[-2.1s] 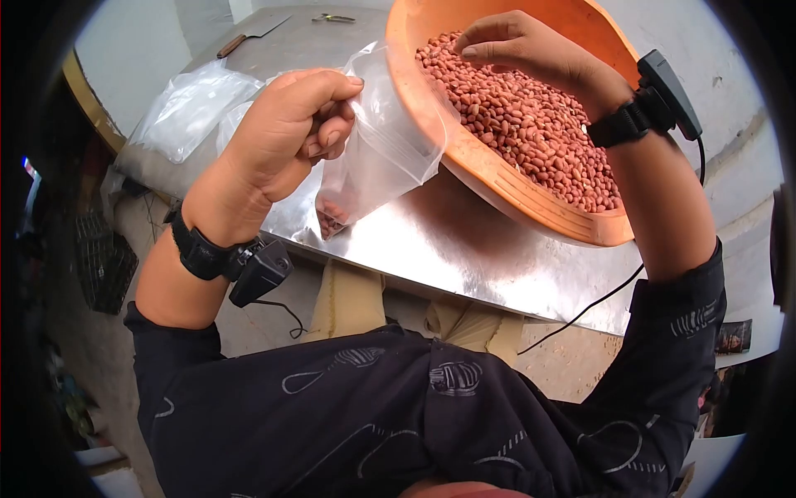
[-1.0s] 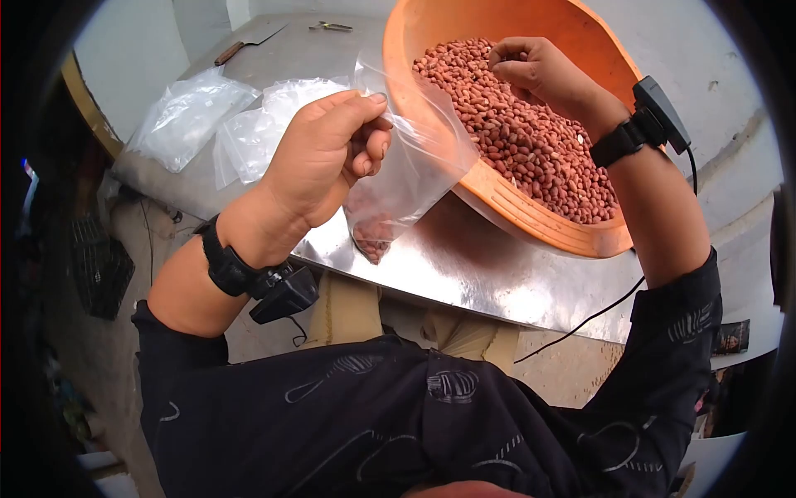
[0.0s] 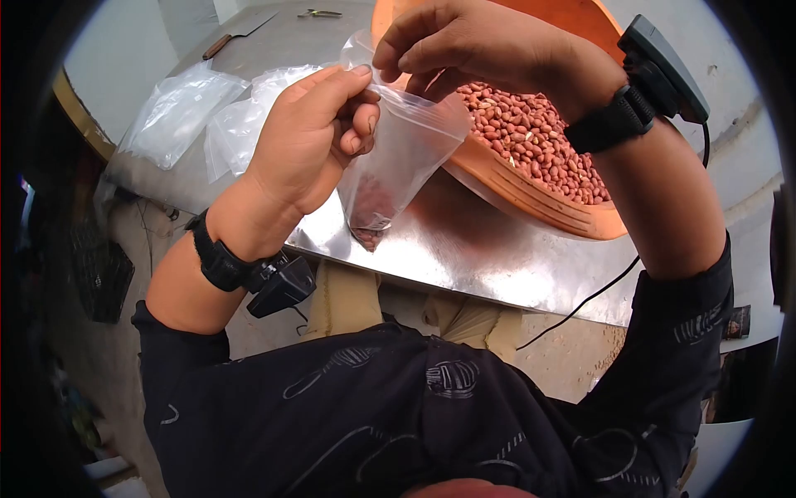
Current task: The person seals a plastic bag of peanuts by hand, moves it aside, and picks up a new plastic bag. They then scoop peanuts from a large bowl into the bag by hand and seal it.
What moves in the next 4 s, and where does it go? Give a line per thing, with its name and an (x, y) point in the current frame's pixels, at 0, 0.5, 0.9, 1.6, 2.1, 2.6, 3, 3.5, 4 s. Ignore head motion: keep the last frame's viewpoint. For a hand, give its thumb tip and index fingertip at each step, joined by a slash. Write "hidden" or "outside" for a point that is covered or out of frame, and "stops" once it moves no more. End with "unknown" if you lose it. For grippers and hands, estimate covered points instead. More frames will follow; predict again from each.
clear zip bag of peanuts: (396, 154) (396, 131) (403, 134) (386, 165) (379, 172) (376, 148) (387, 131) (389, 118) (382, 141)
left hand: (362, 70)/(367, 96) (349, 73)/(358, 100) (359, 76)/(374, 103) (363, 71)/(369, 100) (352, 73)/(355, 104) (327, 73)/(337, 103) (336, 83)/(339, 113) (336, 78)/(344, 106) (349, 81)/(352, 109)
right hand: (403, 67)/(379, 70) (534, 104)/(546, 99) (454, 96)/(446, 77) (351, 55)/(351, 65) (368, 97)/(362, 98) (485, 92)/(475, 58) (466, 138)/(437, 106) (491, 78)/(486, 70) (528, 89)/(529, 87)

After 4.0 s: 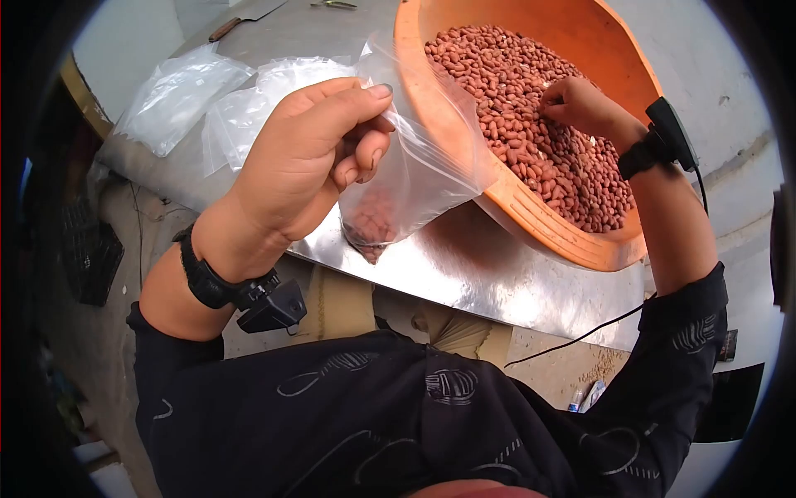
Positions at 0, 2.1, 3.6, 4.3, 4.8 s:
clear zip bag of peanuts: (408, 162) (357, 232) (398, 173) (373, 172) (357, 191)
left hand: (376, 86)/(377, 121) (345, 99)/(352, 122) (362, 76)/(351, 109) (351, 90)/(352, 126) (362, 86)/(356, 119)
right hand: (549, 107)/(550, 105) (411, 270)/(412, 264) (572, 118)/(579, 112) (521, 122)/(512, 107) (497, 44)/(499, 49)

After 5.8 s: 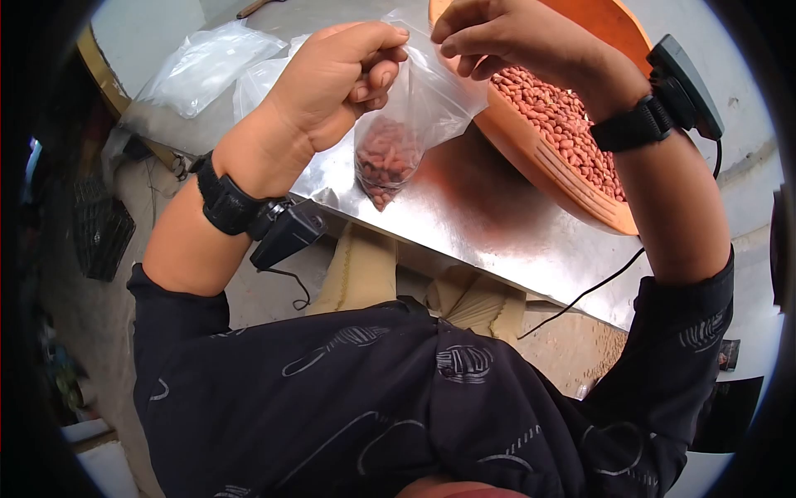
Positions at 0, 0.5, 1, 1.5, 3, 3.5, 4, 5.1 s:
clear zip bag of peanuts: (408, 122) (426, 92) (437, 89) (427, 105) (409, 128) (412, 128) (426, 106) (422, 84)
left hand: (401, 31)/(394, 56) (393, 31)/(383, 55) (406, 29)/(400, 53) (409, 31)/(408, 58) (394, 34)/(390, 54) (398, 38)/(383, 60) (394, 43)/(385, 64) (400, 46)/(402, 74)
right hand: (440, 55)/(434, 55) (567, 163)/(549, 91) (542, 99)/(525, 80) (523, 26)/(516, 25) (411, 209)/(416, 206) (503, 51)/(492, 22) (563, 64)/(562, 56) (502, 76)/(497, 64)

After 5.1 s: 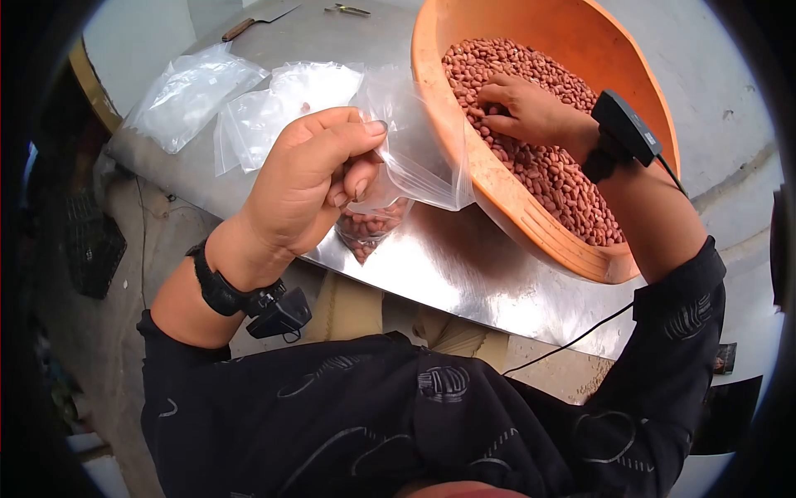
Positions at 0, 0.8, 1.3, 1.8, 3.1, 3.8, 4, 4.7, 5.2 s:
clear zip bag of peanuts: (398, 168) (392, 200) (390, 208) (401, 168) (395, 191) (398, 182) (406, 170) (413, 159) (396, 176)
left hand: (373, 121)/(376, 155) (380, 122)/(380, 151) (378, 112)/(374, 145) (362, 124)/(360, 151) (376, 111)/(372, 143) (358, 118)/(355, 147) (358, 118)/(358, 146) (358, 115)/(358, 146) (375, 107)/(377, 137)
right hand: (491, 119)/(486, 104) (460, 71)/(460, 89) (391, 133)/(385, 126) (487, 116)/(477, 93) (437, 64)/(434, 79) (521, 155)/(510, 131) (528, 198)/(508, 169) (576, 122)/(574, 113) (507, 54)/(496, 55)

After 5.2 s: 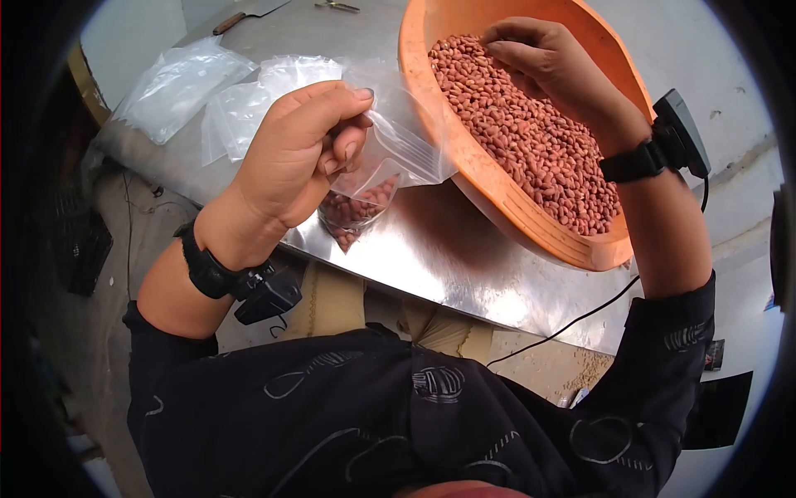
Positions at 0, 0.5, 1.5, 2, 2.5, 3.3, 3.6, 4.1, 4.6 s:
clear zip bag of peanuts: (379, 156) (358, 190) (386, 139) (388, 139) (379, 159) (365, 177) (377, 154) (389, 143) (377, 145)
left hand: (360, 90)/(362, 119) (355, 95)/(351, 122) (338, 115)/(334, 142) (341, 108)/(338, 136) (358, 95)/(353, 128) (335, 103)/(338, 130) (327, 111)/(327, 141) (335, 110)/(338, 134) (333, 106)/(332, 135)
right hand: (490, 45)/(479, 47) (352, 116)/(358, 114) (479, 107)/(472, 94) (557, 101)/(558, 98) (490, 52)/(490, 65) (465, 87)/(466, 81) (520, 199)/(499, 174) (539, 158)/(525, 145) (549, 103)/(544, 94)

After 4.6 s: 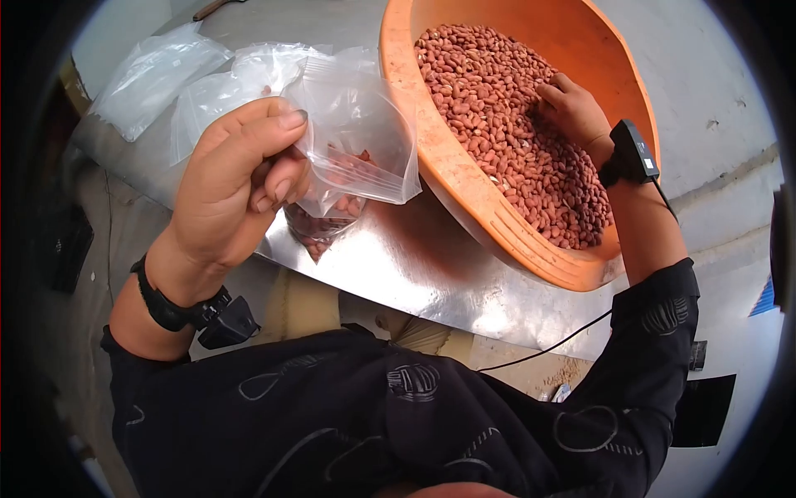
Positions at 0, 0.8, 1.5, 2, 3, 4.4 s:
clear zip bag of peanuts: (342, 159) (313, 211) (337, 164) (347, 149) (310, 198) (333, 146)
left hand: (288, 112)/(287, 149) (285, 96)/(281, 133) (287, 96)/(279, 130) (292, 101)/(280, 132) (305, 81)/(296, 116) (273, 112)/(270, 141)
right hand: (546, 104)/(541, 93) (319, 118)/(316, 124) (456, 161)/(440, 136) (512, 97)/(513, 87) (310, 94)/(323, 100) (442, 81)/(437, 72)

